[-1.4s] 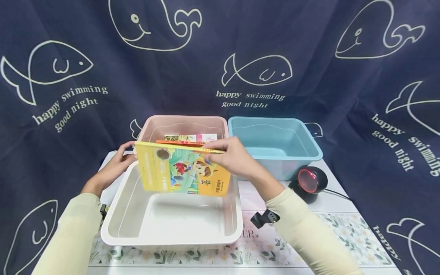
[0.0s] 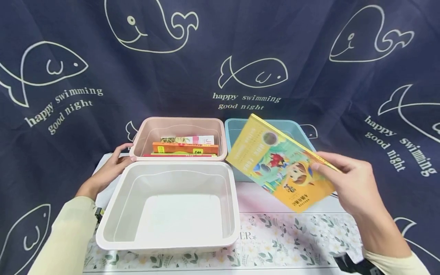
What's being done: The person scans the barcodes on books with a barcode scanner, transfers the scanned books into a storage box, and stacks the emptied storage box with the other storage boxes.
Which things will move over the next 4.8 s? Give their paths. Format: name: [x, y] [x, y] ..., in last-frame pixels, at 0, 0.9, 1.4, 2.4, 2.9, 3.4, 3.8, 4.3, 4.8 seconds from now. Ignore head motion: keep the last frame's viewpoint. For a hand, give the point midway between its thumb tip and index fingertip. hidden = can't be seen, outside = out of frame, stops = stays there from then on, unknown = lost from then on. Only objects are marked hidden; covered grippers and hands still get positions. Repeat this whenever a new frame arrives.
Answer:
yellow illustrated book: [282, 163] [300, 215] [303, 222] [295, 177] [262, 129] [232, 115] [212, 110] [190, 114] [181, 134]
right hand: [314, 161] [328, 212] [332, 219] [330, 175] [294, 123] [259, 106] [239, 101] [214, 104] [202, 126]

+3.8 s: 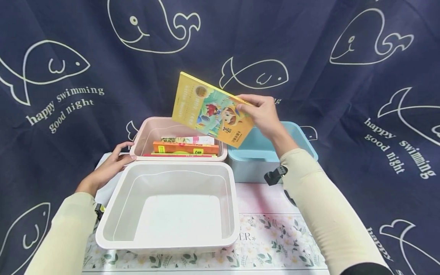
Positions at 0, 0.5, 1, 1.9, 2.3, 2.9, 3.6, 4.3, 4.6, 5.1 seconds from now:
yellow illustrated book: [213, 110] [191, 114] [182, 134] [181, 142] [181, 144] [185, 141] stops
white plastic storage box: [171, 205] [171, 205] [171, 205] [171, 205] [171, 205] [171, 205] [172, 206] [176, 208] [186, 207] [221, 181]
left hand: [137, 149] [137, 149] [137, 149] [137, 149] [137, 149] [121, 158] [114, 198] [115, 203] [121, 201] [143, 173]
right hand: [240, 102] [215, 104] [203, 127] [200, 142] [200, 147] [230, 140] [238, 202] [242, 201] [257, 198] [302, 174]

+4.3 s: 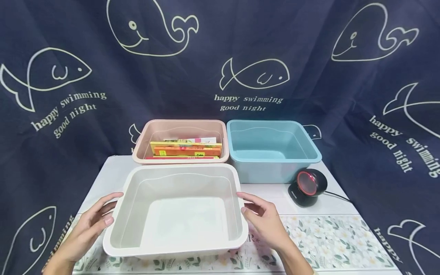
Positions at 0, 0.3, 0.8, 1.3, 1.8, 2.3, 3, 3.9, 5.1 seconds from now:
white plastic storage box: [179, 210] [188, 209] [223, 183] [270, 147] [289, 131] [286, 125] [286, 122] [283, 120] [277, 131]
left hand: [118, 206] [124, 204] [144, 176] [190, 133] [226, 115] [232, 109] [237, 101] [234, 99] [235, 116]
right hand: [244, 203] [259, 199] [304, 175] [352, 135] [363, 111] [353, 107] [346, 106] [340, 101] [327, 119]

